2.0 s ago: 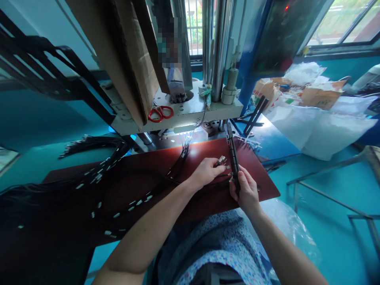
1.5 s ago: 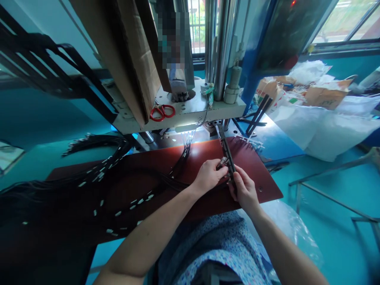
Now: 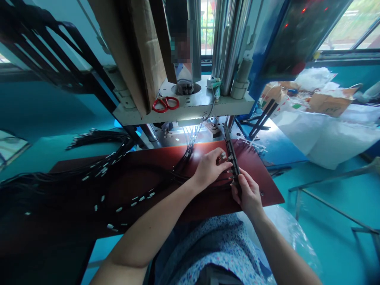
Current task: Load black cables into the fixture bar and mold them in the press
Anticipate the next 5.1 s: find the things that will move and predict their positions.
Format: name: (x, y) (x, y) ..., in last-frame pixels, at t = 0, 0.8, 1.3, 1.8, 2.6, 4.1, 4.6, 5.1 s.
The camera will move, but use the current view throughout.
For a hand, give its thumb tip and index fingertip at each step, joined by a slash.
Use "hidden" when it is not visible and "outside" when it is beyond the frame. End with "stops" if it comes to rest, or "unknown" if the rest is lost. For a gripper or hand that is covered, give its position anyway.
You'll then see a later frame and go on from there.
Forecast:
black fixture bar: (232, 160) (225, 160) (229, 160) (228, 161) (227, 161) (217, 175) stops
bunch of black cables: (216, 170) (208, 172) (209, 170) (209, 170) (207, 172) (196, 179) stops
bunch of black cables: (188, 154) (188, 154) (188, 154) (188, 154) (188, 154) (187, 144) (185, 140) (189, 139)
left hand: (232, 164)/(225, 162) (224, 159)/(219, 161) (218, 147)/(217, 154) (224, 155)/(218, 155) (216, 149)/(210, 155) (197, 136)/(197, 139) (195, 135)/(194, 135) (197, 131)/(204, 135)

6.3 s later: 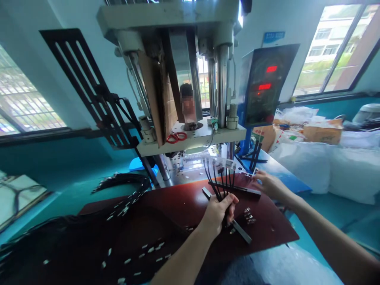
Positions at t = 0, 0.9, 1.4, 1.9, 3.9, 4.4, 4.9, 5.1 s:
black fixture bar: (229, 217) (229, 217) (229, 217) (229, 217) (224, 203) (224, 204) stops
bunch of black cables: (199, 223) (199, 223) (199, 223) (199, 223) (199, 223) (199, 223) (199, 223) (207, 218)
bunch of black cables: (222, 198) (239, 201) (242, 203) (235, 195) (109, 159) (78, 151) hidden hidden
left hand: (236, 193)/(236, 202) (249, 205)/(247, 215) (245, 203)/(246, 215) (243, 200)/(239, 212) (105, 152)/(112, 154) (57, 135)/(75, 134) (163, 193)/(166, 193) (197, 188)/(196, 186)

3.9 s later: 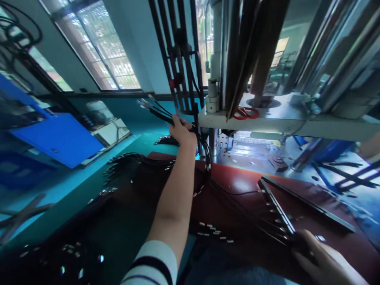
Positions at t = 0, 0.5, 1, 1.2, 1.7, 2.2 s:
bunch of black cables: (173, 122) (152, 108) hidden hidden hidden hidden
left hand: (174, 114)/(179, 117) (141, 90)/(152, 92) (213, 170)/(215, 171) (246, 178)/(245, 176) (260, 194)/(258, 197) (264, 198)/(263, 201)

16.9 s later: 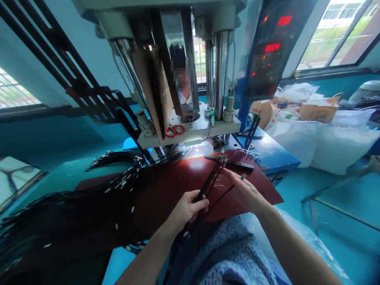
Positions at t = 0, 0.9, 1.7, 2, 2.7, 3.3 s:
black fixture bar: (230, 162) (230, 162) (221, 172) (219, 173) (222, 173) (216, 173)
bunch of black cables: (205, 187) (222, 206) (214, 189) (217, 190) (213, 186) (212, 186)
left hand: (212, 203)/(206, 206) (232, 187)/(230, 203) (225, 188)/(218, 193) (225, 192)/(224, 194) (222, 184)/(217, 190) (218, 183)/(217, 188)
right hand: (232, 175)/(219, 168) (214, 180)/(204, 177) (229, 178)/(223, 182) (227, 180)/(220, 178) (229, 182)/(224, 174) (224, 184)/(220, 175)

